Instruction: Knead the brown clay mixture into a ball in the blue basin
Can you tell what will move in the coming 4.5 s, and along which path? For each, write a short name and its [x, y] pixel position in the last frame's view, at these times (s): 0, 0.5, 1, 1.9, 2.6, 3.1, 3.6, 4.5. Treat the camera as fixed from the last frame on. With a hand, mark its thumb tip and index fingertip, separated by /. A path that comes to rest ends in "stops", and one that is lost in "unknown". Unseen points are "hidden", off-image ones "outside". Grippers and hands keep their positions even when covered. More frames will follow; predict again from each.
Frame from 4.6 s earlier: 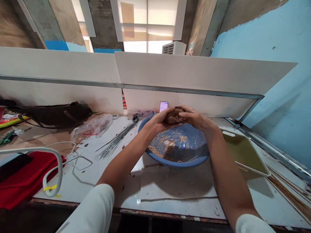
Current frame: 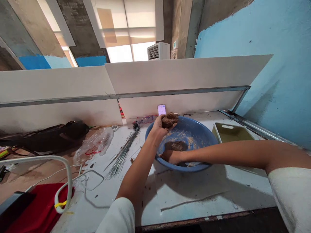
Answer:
brown clay lump: [169, 121] [169, 121] [171, 123] [177, 124] [184, 128] stops
left hand: [166, 115]/[169, 113] [165, 116]/[167, 114] [170, 118]/[172, 115] [176, 120]/[179, 116] [181, 124]/[185, 121] [178, 122]/[183, 121] stops

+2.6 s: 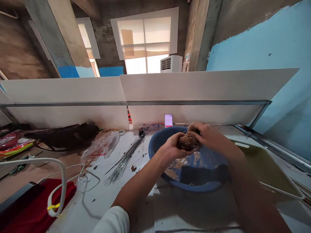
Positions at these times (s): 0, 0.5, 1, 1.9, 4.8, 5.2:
right hand: [189, 131]/[187, 134] [193, 125]/[189, 120] unknown

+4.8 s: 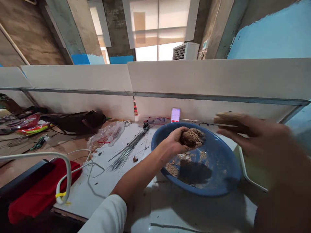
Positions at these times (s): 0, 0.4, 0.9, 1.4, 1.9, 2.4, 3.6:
left hand: [191, 132]/[196, 130] [192, 128]/[197, 126] [191, 130]/[200, 130] [192, 129]/[198, 130] [192, 132]/[199, 131] [186, 127]/[194, 126] [190, 130]/[199, 130]

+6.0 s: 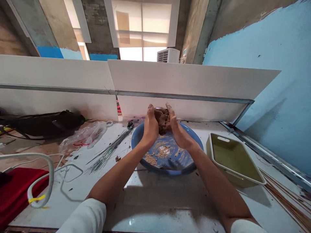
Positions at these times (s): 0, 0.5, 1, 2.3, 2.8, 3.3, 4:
brown clay lump: [163, 120] [168, 123] [172, 127] [167, 129] [167, 124] [171, 125] [171, 128]
right hand: [171, 114]/[164, 101] [165, 114]/[165, 113] [173, 109]/[182, 124] [163, 121]/[166, 128] [178, 112]/[172, 104] [170, 110]/[162, 114] [175, 112]/[179, 125]

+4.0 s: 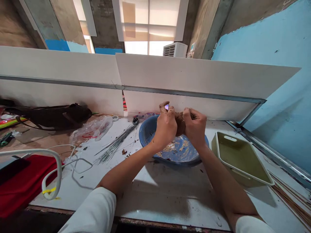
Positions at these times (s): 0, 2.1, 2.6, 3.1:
brown clay lump: [180, 124] [160, 147] [160, 147] [159, 145]
left hand: [171, 104]/[169, 100] [163, 117]/[163, 124] [163, 113]/[164, 117] [163, 119]/[162, 119]

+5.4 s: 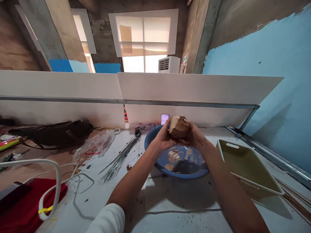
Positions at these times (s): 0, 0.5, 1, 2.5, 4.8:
brown clay lump: [179, 128] [175, 130] [178, 133] [176, 135] [170, 131]
left hand: [172, 118]/[187, 124] [173, 122]/[176, 124] [184, 130]/[179, 130] [174, 127]/[177, 130] [172, 125]/[169, 125]
right hand: [182, 119]/[173, 131] [179, 123]/[176, 124] [178, 121]/[174, 129] [176, 126]/[171, 125] [157, 163]/[162, 163]

